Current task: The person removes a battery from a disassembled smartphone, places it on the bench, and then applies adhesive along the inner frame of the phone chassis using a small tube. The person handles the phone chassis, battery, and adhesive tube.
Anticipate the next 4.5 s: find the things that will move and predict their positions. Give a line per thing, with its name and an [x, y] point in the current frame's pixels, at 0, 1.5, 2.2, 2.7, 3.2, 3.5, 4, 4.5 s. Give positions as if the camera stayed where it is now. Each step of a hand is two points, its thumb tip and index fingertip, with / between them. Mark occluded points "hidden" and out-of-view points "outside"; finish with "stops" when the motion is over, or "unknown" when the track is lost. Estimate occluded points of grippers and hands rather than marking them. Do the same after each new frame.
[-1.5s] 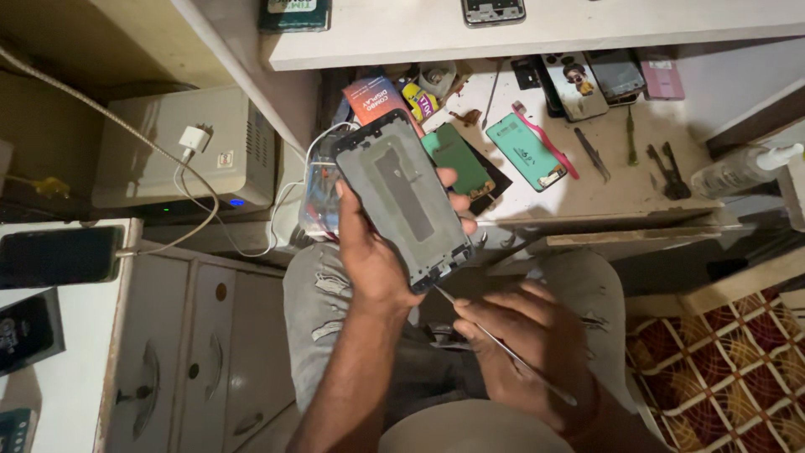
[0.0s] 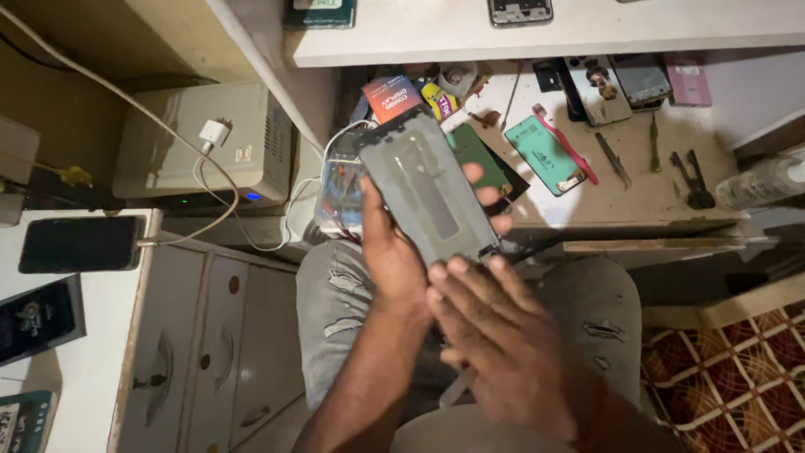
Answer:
gray and black phone chassis: [428, 195] [455, 243] [439, 212] [439, 209] [436, 199] stops
yellow adhesive tube: [439, 102] [439, 102] [433, 97] [480, 93] [524, 227] [505, 267] [483, 275] [466, 270]
small blue tube cap: hidden hidden hidden [465, 94] [504, 205] [477, 242] [464, 238] [463, 232]
thin metal pry tool: [460, 384] [615, 158] stops
left hand: [359, 184]/[468, 166] [414, 226]/[464, 217] [409, 192]/[433, 191] [411, 188]/[423, 189] [418, 185]/[413, 182] [484, 257]/[483, 252] [482, 261]/[483, 266] [471, 260]/[473, 265]
right hand: [444, 353]/[435, 290] [617, 170]/[638, 150] [453, 130]/[440, 102] [495, 125]/[495, 104] [543, 238]/[545, 215] [519, 269]/[519, 247] [494, 286]/[490, 262] [478, 297]/[475, 292]

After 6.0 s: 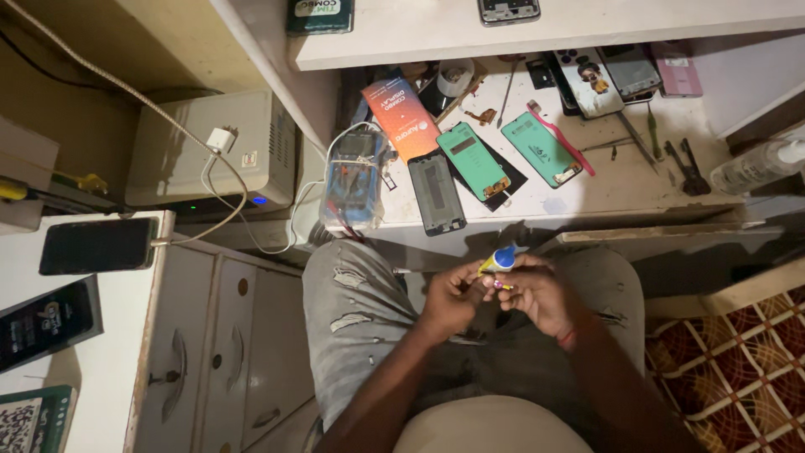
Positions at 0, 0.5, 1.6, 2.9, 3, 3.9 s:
yellow adhesive tube: [499, 267] [485, 250] [500, 280] [500, 248] [488, 236] [483, 221]
small blue tube cap: [509, 250] [488, 221] [479, 274] [403, 174] stops
left hand: [489, 280]/[496, 264] [480, 258]/[486, 261] [484, 275]/[485, 268] [418, 194]/[411, 182] [426, 191]/[416, 182] [443, 205]/[443, 194]
right hand: [504, 277]/[496, 272] [498, 277]/[487, 267] [507, 273]/[496, 268] [507, 240]/[495, 234] [494, 226]/[486, 220] [494, 217]/[486, 215]

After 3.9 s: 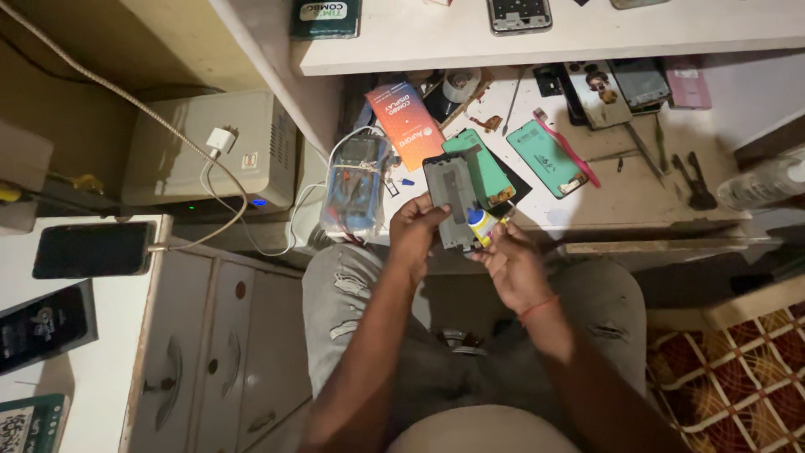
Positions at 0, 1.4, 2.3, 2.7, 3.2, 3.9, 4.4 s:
gray and black phone chassis: [454, 203] [452, 235] [502, 282] [511, 285] [515, 290] stops
yellow adhesive tube: [485, 228] [564, 232] [554, 263] [558, 265] [561, 268] [564, 268] [569, 267]
left hand: [445, 211]/[445, 199] [377, 185]/[457, 163] [427, 212]/[519, 199] [434, 217]/[532, 202] [438, 219]/[540, 199] stops
right hand: [496, 224]/[488, 222] [584, 240]/[560, 222] [584, 280]/[573, 245] [594, 284]/[578, 244] [598, 285]/[582, 245] [599, 273]/[585, 246] [599, 266]/[589, 249]

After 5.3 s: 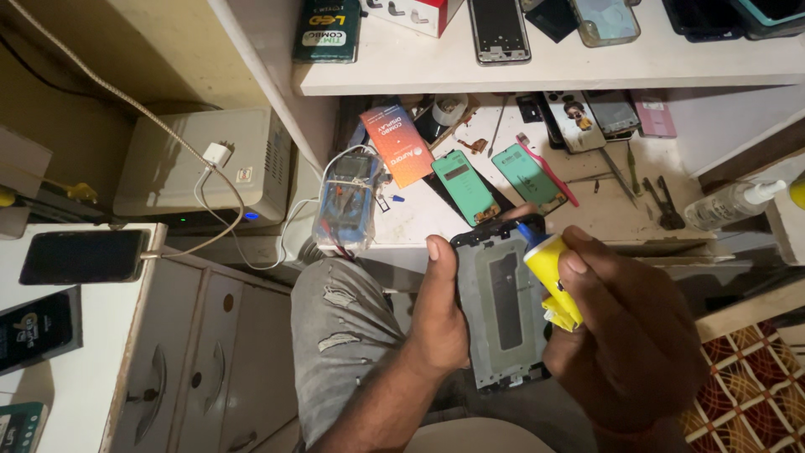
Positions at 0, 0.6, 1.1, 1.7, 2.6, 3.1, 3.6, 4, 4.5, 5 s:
yellow adhesive tube: [553, 276] [557, 274] [558, 274] [558, 272] [563, 271] [566, 269] [569, 268] [574, 270] [576, 271] [569, 262]
left hand: [428, 234]/[526, 216] [426, 236]/[527, 217] [427, 237]/[525, 216] [426, 234]/[524, 213] [425, 242]/[517, 222] [423, 242]/[520, 216] [425, 237]/[525, 214] [426, 239]/[526, 212] [427, 241]/[523, 214] [428, 240]/[528, 243]
right hand: [579, 290]/[573, 260] [588, 290]/[580, 257] [587, 293]/[581, 257] [587, 288]/[581, 258] [589, 279]/[582, 257] [582, 290]/[587, 262] [584, 279]/[589, 258] [592, 279]/[597, 257] [596, 283]/[599, 258] [585, 274]/[588, 254]

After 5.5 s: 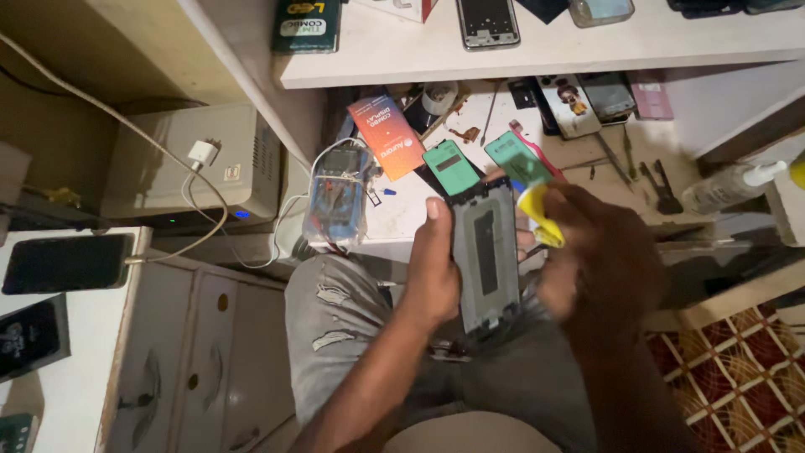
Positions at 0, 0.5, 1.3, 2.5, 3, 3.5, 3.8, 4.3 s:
left hand: [427, 199]/[505, 197] [426, 192]/[495, 191] [424, 200]/[489, 181] [423, 201]/[497, 199] [426, 203]/[497, 195] [425, 204]/[494, 188] [423, 203]/[500, 201] [423, 201]/[500, 206]

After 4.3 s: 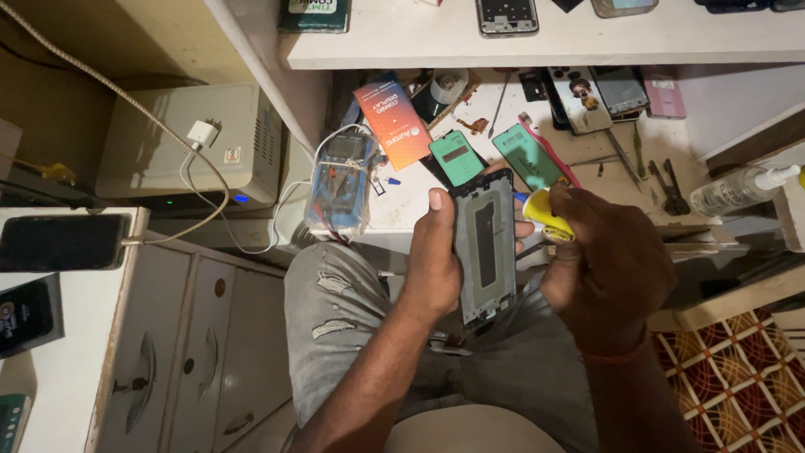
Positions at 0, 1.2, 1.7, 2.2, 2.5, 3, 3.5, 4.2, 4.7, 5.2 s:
gray and black phone chassis: [484, 250] [481, 250] [480, 247] [477, 247] [477, 245] [473, 243] [472, 242] stops
yellow adhesive tube: [547, 213] [547, 219] [546, 219] [545, 221] [545, 222] [540, 225] [538, 226] stops
left hand: [430, 193]/[508, 200] [425, 189]/[496, 173] [425, 187]/[496, 169] [421, 187]/[493, 170] [419, 187]/[492, 165] [412, 189]/[485, 165] [410, 187]/[483, 168] [407, 187]/[494, 184] [406, 188]/[482, 171] [405, 189]/[476, 165]
right hand: [576, 221]/[562, 194] [578, 221]/[561, 202] [574, 218]/[558, 201] [568, 220]/[556, 204] [572, 223]/[557, 206] [562, 224]/[550, 213] [559, 219]/[548, 212] [556, 223]/[547, 214] [553, 224]/[546, 216] [552, 224]/[543, 219]

